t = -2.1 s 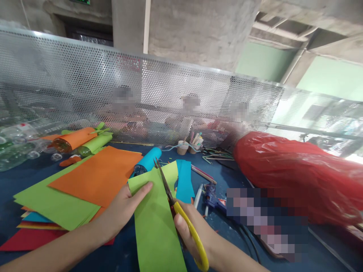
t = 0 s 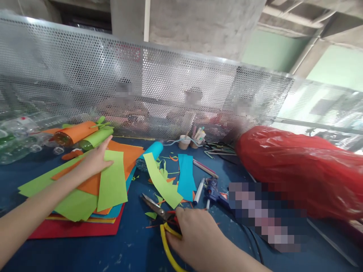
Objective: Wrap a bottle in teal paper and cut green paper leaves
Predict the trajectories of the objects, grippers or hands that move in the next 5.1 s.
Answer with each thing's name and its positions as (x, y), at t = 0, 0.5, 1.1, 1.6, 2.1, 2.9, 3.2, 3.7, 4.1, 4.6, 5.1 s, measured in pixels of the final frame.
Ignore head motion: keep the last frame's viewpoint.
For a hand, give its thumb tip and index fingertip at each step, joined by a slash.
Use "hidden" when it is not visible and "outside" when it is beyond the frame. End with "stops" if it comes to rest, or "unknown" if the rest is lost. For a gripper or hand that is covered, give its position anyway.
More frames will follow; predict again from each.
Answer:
scissors with yellow and red handles: (166, 220) (160, 226) (164, 232) (160, 227) (181, 196) (171, 162) stops
wide green paper piece: (125, 188) (115, 182) stops
long green paper strip: (160, 182) (160, 182) (145, 187) (146, 193) (144, 189) (167, 236) (167, 235) (176, 239) (177, 245) (177, 234) (177, 234)
white marker with blue end: (199, 192) (199, 192) (199, 192) (199, 192) (199, 192) (199, 192) (199, 192) (206, 198) (190, 197) (183, 203) (180, 203)
right hand: (170, 229)/(178, 228) (162, 238)/(174, 236) (225, 204)/(218, 196) (165, 269)/(166, 234) (190, 206)/(185, 196) (172, 165)/(174, 160) (192, 171)/(192, 167) (193, 179)/(193, 174) (177, 193)/(171, 185) (166, 206)/(173, 209) (167, 205)/(174, 210)

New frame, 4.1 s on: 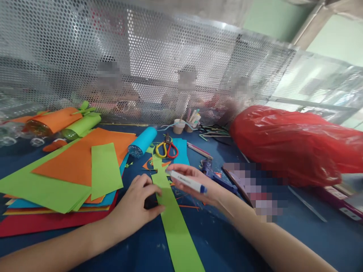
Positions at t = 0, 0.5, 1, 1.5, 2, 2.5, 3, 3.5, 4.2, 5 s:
long green paper strip: (175, 224) (173, 214) (173, 214) (173, 214) (173, 214) (173, 214) (174, 214) (175, 222) stops
white marker with blue end: (187, 181) (178, 186) (175, 187) (176, 190) (172, 184) (173, 186) (178, 159) (172, 172) (170, 176) (170, 175)
left hand: (160, 202)/(161, 195) (164, 199)/(166, 199) (161, 199)/(167, 198) (165, 203)/(162, 210) (161, 197)/(163, 204) (164, 198)/(161, 207) (163, 210)/(165, 194) (166, 247)/(172, 213) stops
right hand: (173, 176)/(166, 169) (161, 189)/(169, 191) (163, 189)/(171, 192) (164, 192)/(174, 197) (164, 187)/(173, 190) (164, 188)/(172, 192) (186, 165)/(183, 169) (171, 177)/(179, 181) (169, 181)/(176, 186) (170, 180)/(176, 185)

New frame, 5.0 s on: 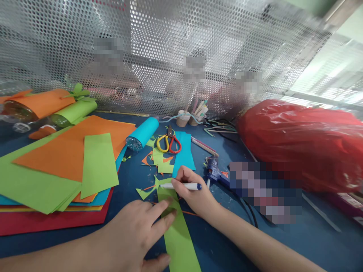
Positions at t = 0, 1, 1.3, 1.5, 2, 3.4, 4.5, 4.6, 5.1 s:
long green paper strip: (177, 229) (177, 229) (177, 229) (177, 229) (177, 229) (177, 229) (187, 230) (188, 216) (171, 179)
white marker with blue end: (181, 186) (192, 182) (193, 184) (195, 183) (183, 188) (194, 181) (200, 174) (201, 172) (197, 171)
left hand: (167, 256)/(175, 217) (167, 255)/(174, 217) (165, 253)/(175, 216) (164, 253)/(176, 216) (165, 252)/(176, 216) (166, 255)/(175, 218) (166, 232)/(176, 212) (167, 222)/(173, 205) (148, 179)/(148, 174)
right hand: (172, 180)/(180, 185) (185, 177)/(192, 181) (185, 178)/(193, 183) (187, 173)/(195, 180) (172, 181)/(180, 187) (187, 176)/(194, 181) (193, 158)/(186, 168) (191, 159)/(186, 167) (186, 169)/(187, 164)

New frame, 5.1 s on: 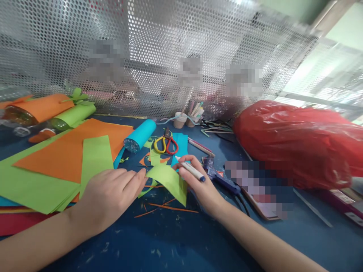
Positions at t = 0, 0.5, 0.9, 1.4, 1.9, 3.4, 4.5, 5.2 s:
long green paper strip: (166, 178) (162, 192) (151, 206) (141, 218) (168, 220) (169, 225) stops
white marker with blue end: (191, 169) (192, 171) (197, 165) (198, 166) (185, 181) (173, 184) stops
left hand: (144, 178)/(144, 174) (149, 177)/(156, 168) (159, 186)/(154, 197) (160, 193)/(159, 192) (161, 203)/(153, 215) (158, 219)/(165, 205) (159, 219)/(167, 203) (158, 220)/(166, 203)
right hand: (180, 167)/(182, 164) (178, 177)/(183, 166) (183, 165)/(188, 158) (187, 160)/(187, 159) (171, 183)/(174, 175) (166, 177)/(174, 183) stops

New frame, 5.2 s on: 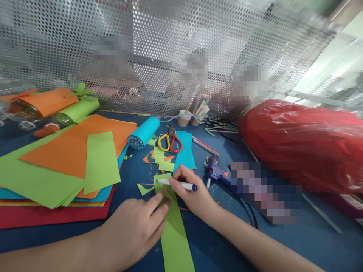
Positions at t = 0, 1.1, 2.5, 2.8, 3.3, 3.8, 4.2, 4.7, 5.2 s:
white marker with blue end: (178, 184) (185, 182) (196, 173) (182, 185) (178, 187) (178, 187) (191, 179) stops
right hand: (170, 178)/(178, 185) (179, 176)/(189, 182) (190, 162)/(192, 170) (171, 179)/(178, 182) (168, 180)/(175, 186) (168, 182)/(175, 189) (180, 172)/(187, 179) (185, 176)/(193, 181) (182, 177)/(190, 182)

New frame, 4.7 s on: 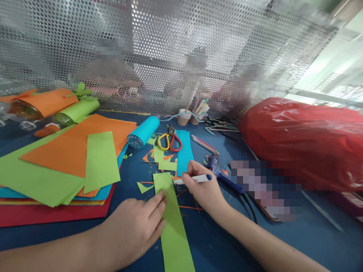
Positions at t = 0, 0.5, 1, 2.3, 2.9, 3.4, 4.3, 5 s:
white marker with blue end: (193, 179) (191, 180) (205, 174) (182, 183) (169, 176) (170, 176) (171, 180) (180, 166)
left hand: (162, 219)/(167, 202) (162, 218)/(168, 202) (158, 212)/(166, 198) (158, 190)/(163, 188) (151, 178)/(153, 169) (150, 175)/(157, 173) (151, 178)/(157, 181) (154, 177)/(158, 162)
right hand: (184, 175)/(193, 180) (182, 175)/(190, 180) (192, 159)/(200, 170) (180, 170)/(183, 178) (175, 174)/(177, 174) (176, 173)/(179, 175) (172, 176)/(176, 180) (186, 160)/(182, 164)

